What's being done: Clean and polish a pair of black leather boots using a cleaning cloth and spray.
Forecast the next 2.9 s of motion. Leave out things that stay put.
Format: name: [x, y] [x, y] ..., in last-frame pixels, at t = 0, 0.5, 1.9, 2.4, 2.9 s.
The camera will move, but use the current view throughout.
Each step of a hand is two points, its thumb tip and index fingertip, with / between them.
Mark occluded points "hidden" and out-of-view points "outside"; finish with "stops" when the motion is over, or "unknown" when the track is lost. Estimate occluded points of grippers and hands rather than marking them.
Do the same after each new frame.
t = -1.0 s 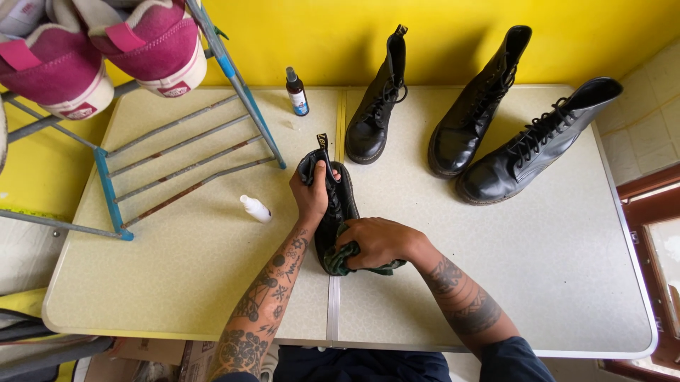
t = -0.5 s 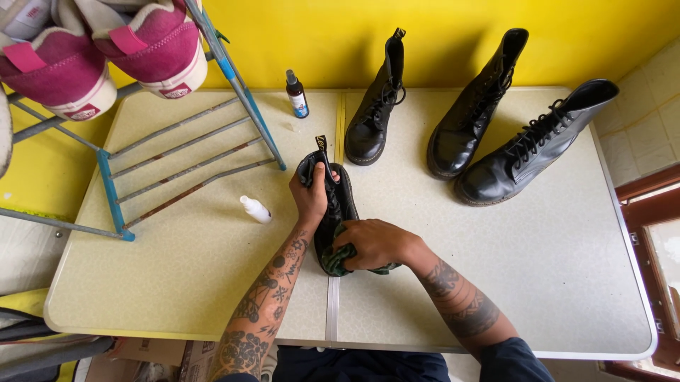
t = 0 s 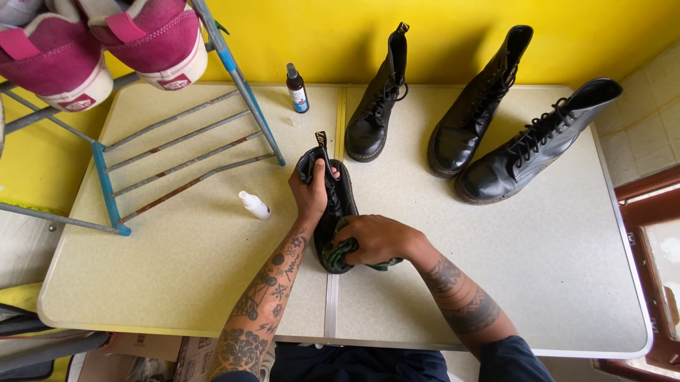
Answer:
black leather boot: [334, 208] [333, 207] [342, 208] [355, 210] [353, 208]
dark green cleaning cloth: [345, 253] [343, 251] [371, 205] [358, 174] [362, 167]
left hand: [320, 159]/[327, 163] [320, 158]/[328, 162] [328, 154]/[330, 148] [326, 172]/[331, 154] [327, 178]/[330, 155]
right hand: [350, 258]/[337, 246] [349, 259]/[338, 246] [362, 200]/[361, 182] [354, 170]/[357, 154] [357, 170]/[358, 152]

